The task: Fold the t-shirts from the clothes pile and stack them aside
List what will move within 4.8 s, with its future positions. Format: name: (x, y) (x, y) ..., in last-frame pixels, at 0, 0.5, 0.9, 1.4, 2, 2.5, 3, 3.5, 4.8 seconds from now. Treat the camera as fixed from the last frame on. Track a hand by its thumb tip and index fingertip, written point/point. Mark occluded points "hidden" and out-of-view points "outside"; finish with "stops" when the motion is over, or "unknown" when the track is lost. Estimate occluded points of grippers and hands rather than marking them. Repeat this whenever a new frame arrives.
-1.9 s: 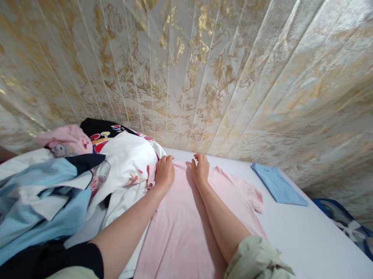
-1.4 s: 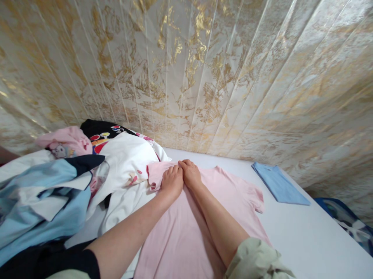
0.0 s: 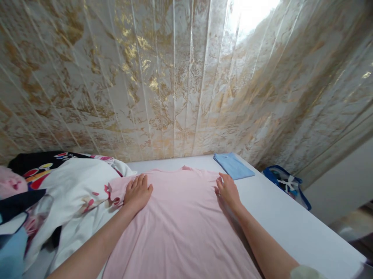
left hand: (148, 185)/(145, 177) (206, 195)/(204, 185) (199, 179)/(198, 179) (190, 174)/(193, 171) (193, 174)/(193, 168) (194, 181)/(196, 181) (186, 171)/(186, 174) (197, 170)/(196, 173) (192, 177)/(195, 171)
right hand: (217, 182)/(216, 176) (218, 181)/(218, 171) (217, 179)/(216, 170) (209, 188)/(199, 187) (207, 195)/(202, 186) (213, 189)/(207, 187) (212, 192)/(208, 193) (210, 193)/(206, 194) (210, 190)/(208, 189)

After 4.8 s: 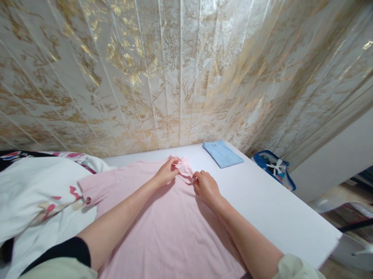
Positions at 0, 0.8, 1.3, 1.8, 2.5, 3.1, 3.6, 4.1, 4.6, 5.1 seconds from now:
pink t-shirt with bunny print: (164, 212) (164, 213) (164, 212) (165, 212) (165, 214) (161, 217) (149, 228) (139, 231) (148, 221) (144, 224)
left hand: (177, 169)/(181, 162) (173, 170)/(180, 161) (186, 163)/(187, 164) (182, 164)/(188, 161) (172, 173)/(176, 167) (173, 176)/(173, 168) (136, 198)/(137, 183) (95, 193)/(100, 192) (86, 191)/(95, 181) (85, 189)/(88, 169)
right hand: (196, 181)/(194, 180) (198, 183)/(195, 187) (198, 180)/(197, 176) (199, 178)/(197, 177) (189, 183)/(188, 172) (175, 168)/(180, 160) (174, 169)/(178, 161) (169, 167)/(173, 159) (104, 209)/(105, 195) (102, 211)/(103, 196)

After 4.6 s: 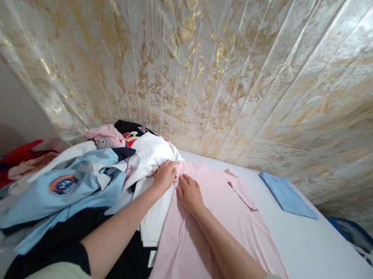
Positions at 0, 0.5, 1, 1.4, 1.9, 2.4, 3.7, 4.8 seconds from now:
white shirt with pink print: (153, 169) (153, 169) (153, 169) (153, 169) (153, 169) (153, 169) (153, 169) (143, 176)
left hand: (173, 169)/(177, 164) (173, 167)/(178, 154) (176, 171)/(176, 175) (188, 188)/(195, 176) (180, 189)/(183, 176) (173, 183)/(179, 181) (185, 187)/(188, 178) (154, 187)/(158, 187)
right hand: (178, 187)/(178, 177) (177, 189)/(178, 177) (181, 185)/(177, 176) (191, 173)/(191, 174) (200, 173)/(202, 175) (198, 176)/(198, 169) (189, 171)/(185, 166) (187, 179)/(187, 170)

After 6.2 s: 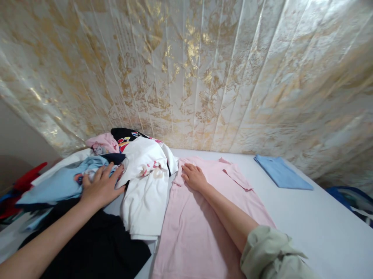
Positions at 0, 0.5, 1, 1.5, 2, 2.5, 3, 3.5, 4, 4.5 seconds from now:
pink t-shirt with bunny print: (207, 209) (207, 209) (207, 209) (207, 209) (208, 200) (213, 196) stops
light blue polo shirt with navy trim: (76, 180) (106, 177) stops
left hand: (123, 182)/(122, 166) (190, 172)/(192, 169) (198, 169)/(192, 161) (198, 169)/(193, 160) (203, 163)/(201, 159) (225, 158)/(223, 158) (225, 157)/(224, 159) (224, 156)/(225, 158) (222, 156)/(224, 154) (228, 159)/(230, 160)
right hand: (183, 174)/(182, 166) (231, 174)/(230, 169) (232, 171)/(232, 165) (221, 165)/(220, 158) (237, 160)/(234, 157) (236, 162)/(234, 161) (236, 162)/(234, 159) (238, 162)/(235, 160) (242, 162)/(239, 161) (239, 161)/(237, 162)

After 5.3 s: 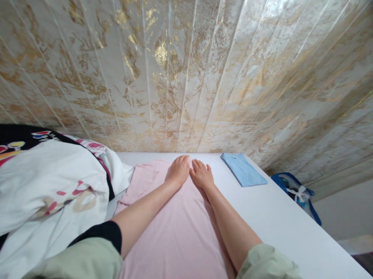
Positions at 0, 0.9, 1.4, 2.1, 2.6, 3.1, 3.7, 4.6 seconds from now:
pink t-shirt with bunny print: (175, 213) (167, 218) (172, 223) (172, 223) (172, 223) (172, 223) (172, 223) (174, 228)
left hand: (185, 163)/(189, 157) (153, 158)/(155, 158) (163, 177)/(162, 166) (158, 182)/(154, 169) (159, 204)/(151, 184) (152, 232)/(149, 206) outside outside
right hand: (191, 168)/(192, 161) (191, 169)/(190, 161) (191, 168)/(193, 161) (197, 186)/(200, 174) (199, 195)/(201, 181) (205, 213)/(204, 195) (236, 239)/(231, 217) (243, 243)/(242, 236)

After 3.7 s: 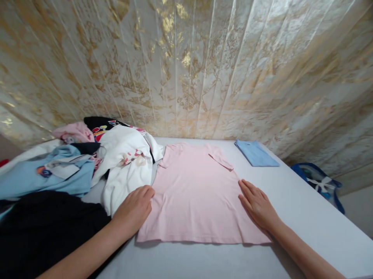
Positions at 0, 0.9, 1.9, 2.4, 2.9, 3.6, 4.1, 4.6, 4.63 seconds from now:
pink t-shirt with bunny print: (195, 188) (194, 188) (200, 186) (196, 183) (195, 186) (189, 186) (186, 187) stops
left hand: (151, 201)/(156, 199) (154, 203)/(151, 204) (202, 175)/(200, 164) (201, 175)/(200, 165) (200, 175)/(200, 165) (196, 164)/(198, 162) (194, 163)/(198, 158) (197, 164)/(201, 164) (197, 164)/(201, 163)
right hand: (241, 195)/(239, 183) (247, 197)/(247, 195) (240, 174)/(240, 174) (231, 168)/(234, 169) (228, 166)/(230, 167) (205, 158)/(205, 157) (198, 162)/(198, 162) (213, 186)/(215, 187) (215, 189)/(218, 191)

